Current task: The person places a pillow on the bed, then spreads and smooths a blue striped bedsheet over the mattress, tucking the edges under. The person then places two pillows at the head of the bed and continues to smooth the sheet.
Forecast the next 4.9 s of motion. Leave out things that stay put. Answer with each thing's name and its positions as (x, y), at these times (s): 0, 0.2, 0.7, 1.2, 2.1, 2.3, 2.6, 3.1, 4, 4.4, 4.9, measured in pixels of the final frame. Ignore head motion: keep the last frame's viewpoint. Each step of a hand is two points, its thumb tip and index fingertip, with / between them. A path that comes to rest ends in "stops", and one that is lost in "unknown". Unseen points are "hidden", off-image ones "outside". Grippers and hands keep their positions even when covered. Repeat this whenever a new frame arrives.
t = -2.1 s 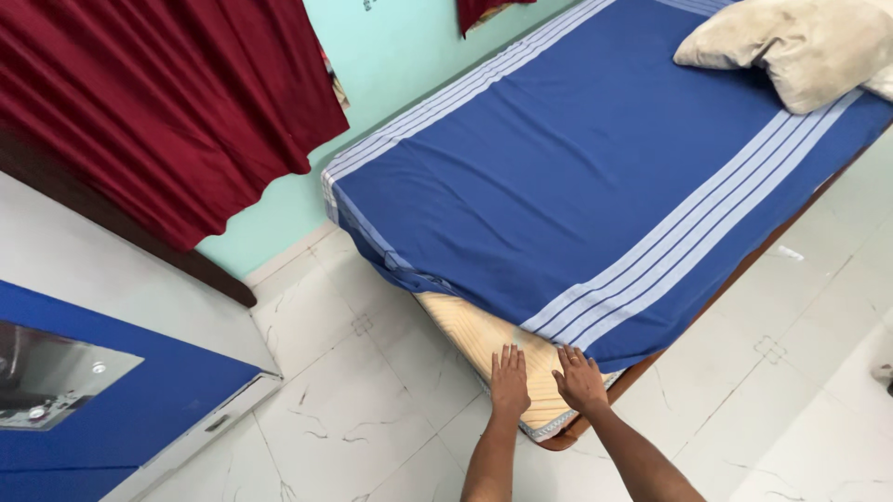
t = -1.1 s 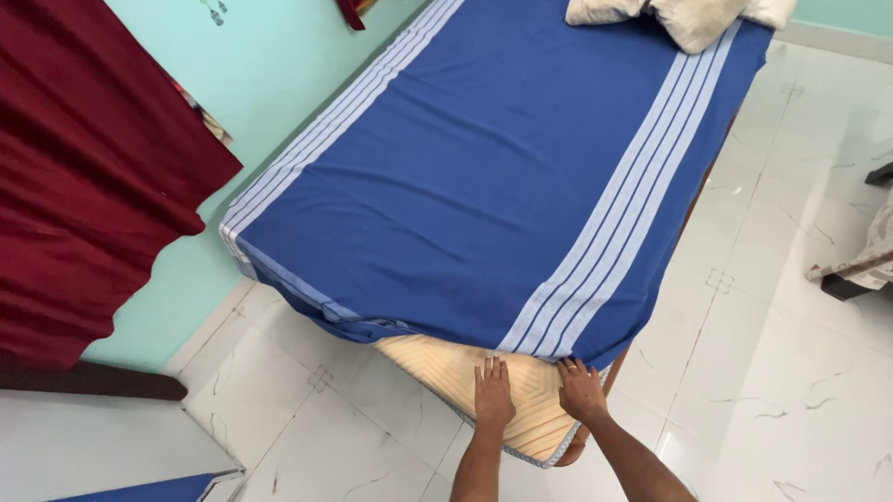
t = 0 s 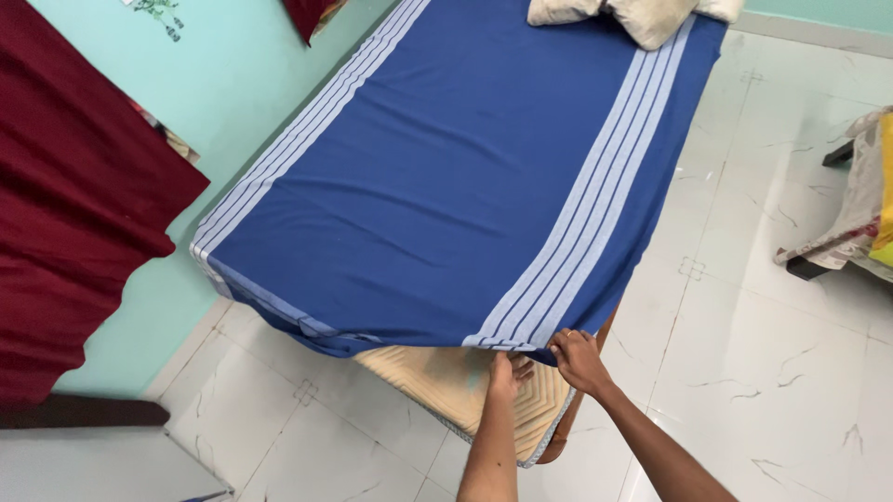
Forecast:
blue striped bedsheet: (467, 160) (467, 162) (474, 174) (474, 184) (472, 198) (478, 200) (478, 203) (474, 209) (462, 215) (463, 147) (463, 147)
left hand: (511, 339)/(522, 342) (514, 334)/(517, 334) (558, 410)/(565, 416) (523, 404)/(538, 402) (511, 420)/(517, 422) (530, 466)/(530, 465) (538, 499)/(540, 490) outside (512, 490)/(505, 440) (501, 473)/(495, 424) (484, 453)/(478, 405)
right hand: (556, 346)/(553, 349) (560, 346)/(555, 348) (573, 382)/(591, 373) (558, 397)/(547, 405) (565, 399)/(553, 405) (562, 408)/(555, 417) (536, 457)/(539, 453) (540, 491)/(545, 496) (549, 455)/(547, 427) (532, 444)/(528, 412) (521, 426)/(516, 396)

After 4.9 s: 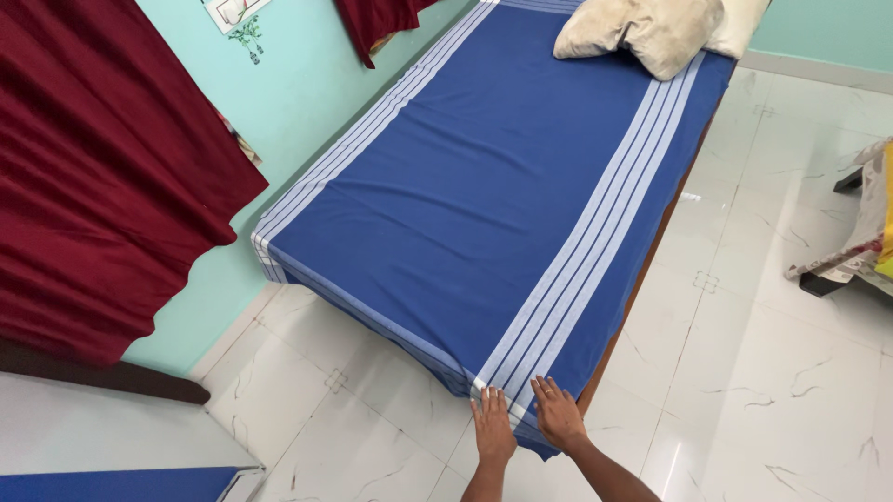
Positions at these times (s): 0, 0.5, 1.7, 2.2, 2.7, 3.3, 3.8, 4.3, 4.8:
left hand: (503, 426)/(499, 384) (535, 412)/(526, 372) (594, 303)/(574, 276) (608, 279)/(586, 255) (651, 253)/(617, 237) (653, 258)/(619, 240) (660, 260)/(626, 246) (671, 274)/(635, 260) (659, 283)/(621, 267)
right hand: (537, 402)/(533, 377) (560, 379)/(555, 354) (625, 252)/(613, 235) (636, 225)/(623, 210) (660, 192)/(645, 177) (656, 203)/(639, 190) (661, 208)/(641, 198) (665, 218)/(644, 207) (654, 234)/(635, 221)

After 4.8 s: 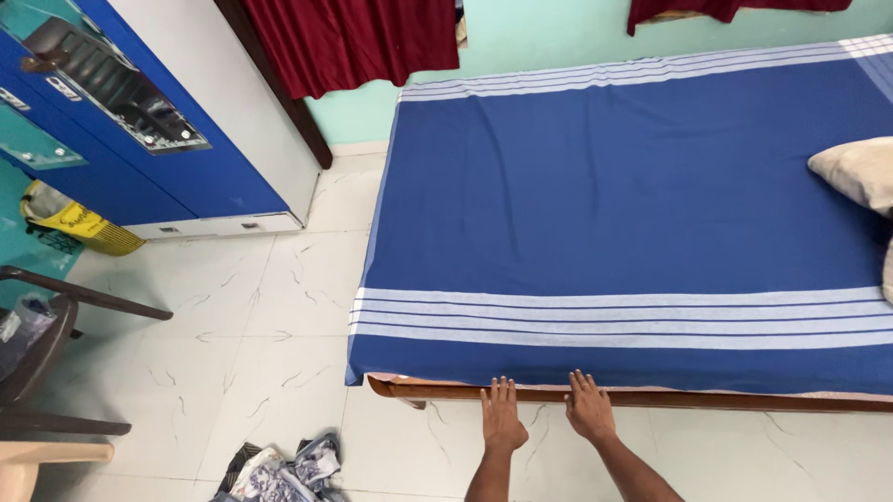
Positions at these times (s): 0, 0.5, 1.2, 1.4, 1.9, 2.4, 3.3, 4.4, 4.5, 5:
blue striped bedsheet: (642, 209) (617, 212) (604, 218) (602, 215) (602, 217) (598, 216) (589, 215) (547, 218) (536, 217) (512, 212)
left hand: (516, 425)/(510, 376) (499, 392)/(465, 376) (470, 365)/(457, 383) (471, 365)/(462, 382) (446, 367)/(450, 380) (405, 372)/(405, 387) (401, 382)/(403, 392) (348, 377)/(350, 386) (342, 372)/(330, 397) (327, 357)/(325, 373)
right hand: (563, 389)/(570, 364) (542, 382)/(552, 372) (552, 368)/(569, 383) (554, 366)/(563, 380) (540, 372)/(541, 379) (535, 376)/(534, 382) (530, 378)/(533, 385) (448, 364)/(453, 359) (436, 360)/(440, 348) (403, 357)/(409, 339)

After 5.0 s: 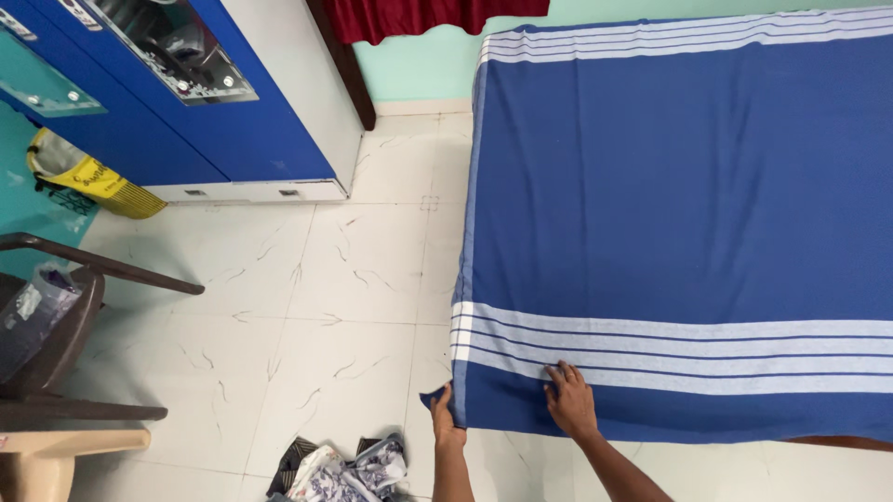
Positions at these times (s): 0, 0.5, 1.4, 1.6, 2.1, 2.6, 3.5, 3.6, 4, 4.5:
blue striped bedsheet: (698, 209) (692, 210) (698, 218) (703, 220) (707, 214) (765, 218) stops
left hand: (447, 378)/(433, 389) (443, 354)/(447, 349) (428, 400)/(426, 399) (427, 402)/(425, 401) (412, 418)/(403, 416) (495, 401)/(473, 365) (603, 452)/(599, 406) (628, 461)/(625, 412) (718, 476)/(713, 423) (803, 479)/(805, 429)
right hand: (544, 383)/(547, 361) (527, 368)/(527, 347) (517, 389)/(521, 363) (516, 394)/(518, 367) (513, 398)/(515, 371) (523, 411)/(523, 383) (727, 447)/(740, 415) (760, 452)/(773, 421) (867, 484)/(874, 449) outside

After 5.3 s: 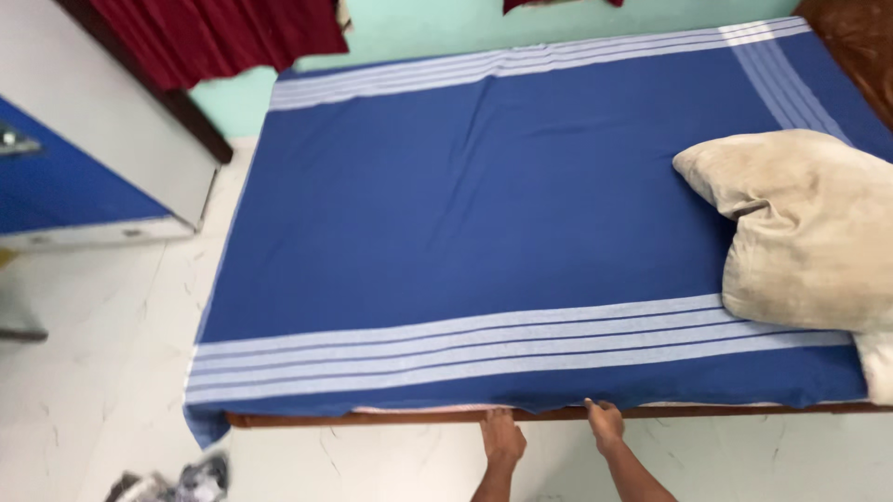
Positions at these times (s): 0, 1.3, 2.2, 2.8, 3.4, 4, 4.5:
left hand: (518, 425)/(505, 403) (528, 390)/(528, 399) (533, 413)/(530, 426) (496, 388)/(500, 393) (505, 405)/(500, 417) (458, 402)/(464, 410) (392, 391)/(404, 392)
right hand: (583, 394)/(601, 396) (567, 387)/(565, 390) (563, 409)/(567, 412) (533, 400)/(540, 398) (535, 412)/(547, 419) (504, 403)/(506, 406) (451, 401)/(457, 399)

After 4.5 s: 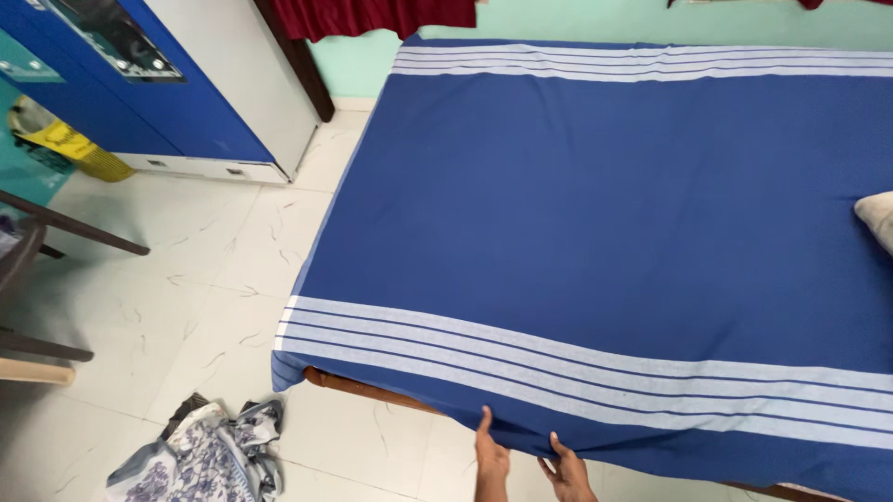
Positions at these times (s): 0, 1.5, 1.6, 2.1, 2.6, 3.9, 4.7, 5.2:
left hand: (487, 400)/(494, 401) (428, 439)/(412, 437) (425, 443)/(409, 437) (484, 481)/(467, 464) (591, 488)/(561, 452) (729, 455)/(697, 414) (808, 478)/(770, 434) (835, 477)/(791, 436)
right hand: (547, 428)/(550, 427) (572, 456)/(576, 454) (589, 463)/(591, 462) outside (771, 495)/(789, 465) (867, 467)/(879, 433) outside outside

